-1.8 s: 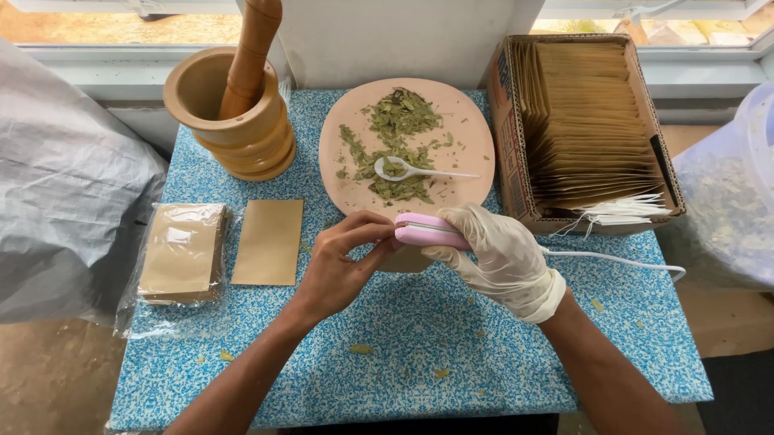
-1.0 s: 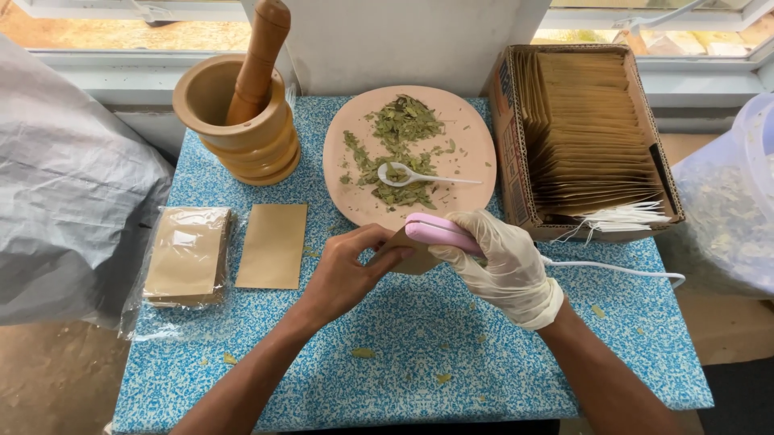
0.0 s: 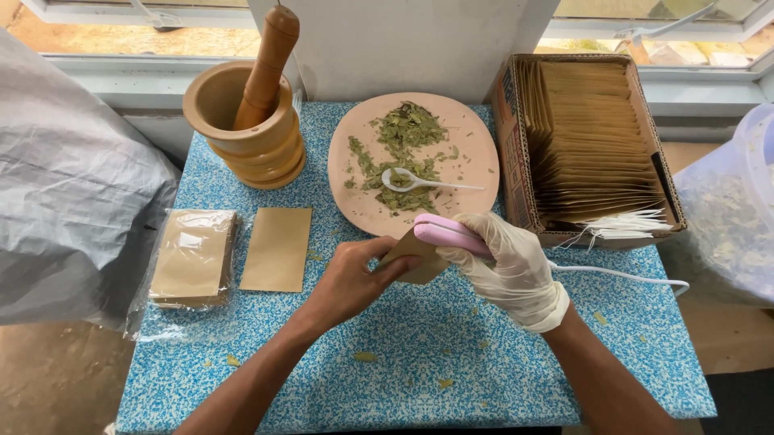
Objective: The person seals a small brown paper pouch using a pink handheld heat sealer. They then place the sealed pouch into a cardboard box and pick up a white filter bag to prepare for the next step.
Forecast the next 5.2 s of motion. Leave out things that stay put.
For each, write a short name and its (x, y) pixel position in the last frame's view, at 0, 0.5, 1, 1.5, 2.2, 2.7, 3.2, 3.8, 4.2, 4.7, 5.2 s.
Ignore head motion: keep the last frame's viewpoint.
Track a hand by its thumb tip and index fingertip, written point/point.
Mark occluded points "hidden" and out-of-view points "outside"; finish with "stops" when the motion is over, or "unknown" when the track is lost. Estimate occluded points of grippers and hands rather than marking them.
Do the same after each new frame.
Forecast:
left hand: (412, 263)/(412, 260) (414, 253)/(414, 258) (404, 248)/(408, 247) (403, 248)/(408, 247) (403, 244)/(407, 236) (400, 245)/(405, 235) (400, 245)/(404, 239) (402, 246)/(403, 239) (401, 246)/(404, 242) stops
right hand: (444, 249)/(456, 228) (432, 255)/(445, 234) (435, 254)/(447, 232) (434, 251)/(445, 231) (431, 251)/(444, 231) (432, 253)/(443, 233) (429, 255)/(440, 233) (440, 243)/(453, 224) (444, 242)/(458, 222) (442, 241)/(455, 219) (448, 242)/(459, 221)

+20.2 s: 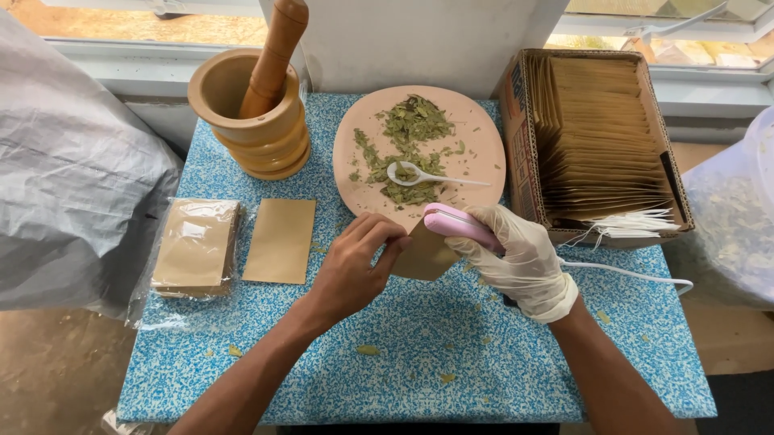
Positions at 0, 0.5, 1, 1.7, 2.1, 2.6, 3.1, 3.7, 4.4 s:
pink handheld heat sealer: (472, 230) (474, 229) (473, 229) (472, 230) (473, 229) (475, 223) (594, 293) (608, 299) (632, 310)
right hand: (453, 239)/(467, 217) (454, 239)/(468, 218) (456, 240)/(470, 218) (452, 240)/(466, 219) (453, 240)/(468, 218) (444, 240)/(458, 204) (564, 312)/(569, 290) (577, 314)/(612, 253) (432, 228)/(441, 213)

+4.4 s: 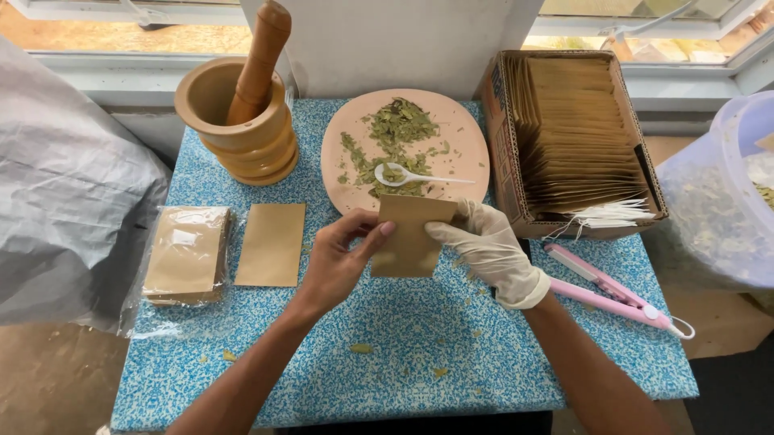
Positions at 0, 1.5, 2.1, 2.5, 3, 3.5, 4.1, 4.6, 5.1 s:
small brown paper pouch: (411, 236) (491, 196) (536, 192) (602, 131) (628, 105) (618, 106) (612, 114) (596, 138) (589, 145)
left hand: (392, 228)/(395, 227) (468, 199)/(469, 194) (516, 191)/(522, 192) (554, 123)/(551, 111) (589, 198)/(572, 164) (578, 171)/(573, 164) (584, 182)/(572, 176) (581, 182)/(574, 171) (583, 193)/(569, 170)
right hand: (420, 225)/(429, 211) (499, 220)/(518, 185) (535, 180)/(537, 180) (627, 136)/(619, 124) (659, 104)/(651, 106) (648, 104)/(640, 105) (641, 113)/(636, 98) (619, 134)/(616, 125) (612, 143)/(605, 138)

